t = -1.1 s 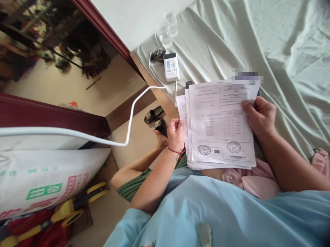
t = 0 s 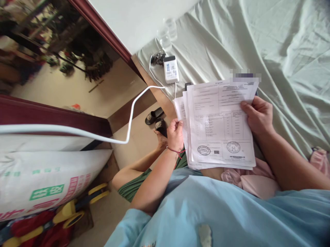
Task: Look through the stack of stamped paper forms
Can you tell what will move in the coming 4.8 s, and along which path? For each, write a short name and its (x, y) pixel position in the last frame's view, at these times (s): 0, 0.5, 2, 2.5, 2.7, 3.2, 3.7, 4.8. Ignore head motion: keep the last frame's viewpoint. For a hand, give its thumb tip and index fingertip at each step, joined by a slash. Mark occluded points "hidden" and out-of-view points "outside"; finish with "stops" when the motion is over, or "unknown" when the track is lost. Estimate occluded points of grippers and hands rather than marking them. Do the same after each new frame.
stack of stamped paper forms: (218, 125) (217, 126) (216, 128) (218, 130) (216, 129) (214, 129) (214, 129) (209, 128)
right hand: (240, 104)/(239, 101) (238, 104)/(237, 103) (239, 104)/(239, 107) (239, 103)/(241, 105) (235, 105)/(237, 107) (235, 105)/(237, 109) (234, 106)/(236, 110) (233, 106)/(231, 97)

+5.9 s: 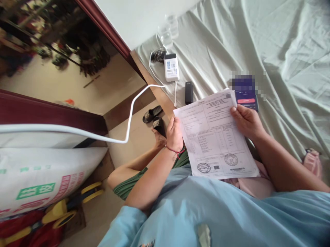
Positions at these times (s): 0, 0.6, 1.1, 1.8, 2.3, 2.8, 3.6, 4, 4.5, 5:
stack of stamped paper forms: (214, 136) (216, 138) (216, 138) (216, 137) (215, 140) (212, 129) (208, 120) (209, 120) (213, 116) (222, 114)
left hand: (177, 115)/(182, 118) (181, 116)/(179, 123) (184, 108)/(184, 113) (183, 111)/(193, 100) (179, 111)/(180, 98) (179, 126)/(185, 132) (182, 120)/(178, 123) (182, 118)/(179, 122) (180, 117)/(176, 122) unknown
right hand: (231, 109)/(231, 118) (225, 109)/(240, 120) stops

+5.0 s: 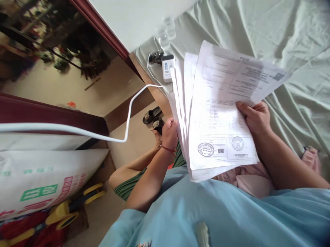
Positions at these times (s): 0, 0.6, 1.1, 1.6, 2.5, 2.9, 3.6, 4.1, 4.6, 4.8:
stack of stamped paper forms: (219, 113) (210, 117) (210, 117) (217, 112) (211, 118) (210, 118) (216, 114) (221, 119) (214, 117) (213, 119)
right hand: (236, 103)/(238, 100) (228, 108)/(227, 107) (227, 108)/(227, 109) (236, 103)/(237, 100) (228, 107)/(226, 108) (227, 107)/(225, 109) (234, 104)/(234, 103) (239, 102)/(241, 99) (231, 107)/(230, 107) (229, 108)/(227, 108)

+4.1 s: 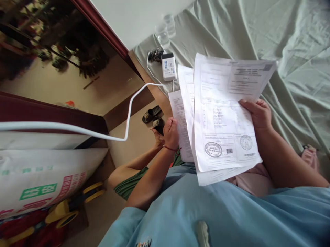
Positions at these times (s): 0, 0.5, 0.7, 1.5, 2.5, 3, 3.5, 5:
stack of stamped paper forms: (221, 118) (214, 117) (212, 118) (211, 118) (204, 121) (204, 122) (206, 118) (211, 121)
right hand: (239, 101)/(241, 98) (230, 106)/(230, 106) (229, 107)/(227, 107) (227, 106)/(228, 107) unknown

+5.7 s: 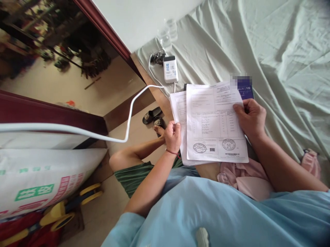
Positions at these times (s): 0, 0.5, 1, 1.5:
stack of stamped paper forms: (212, 123) (213, 124) (214, 129) (213, 130)

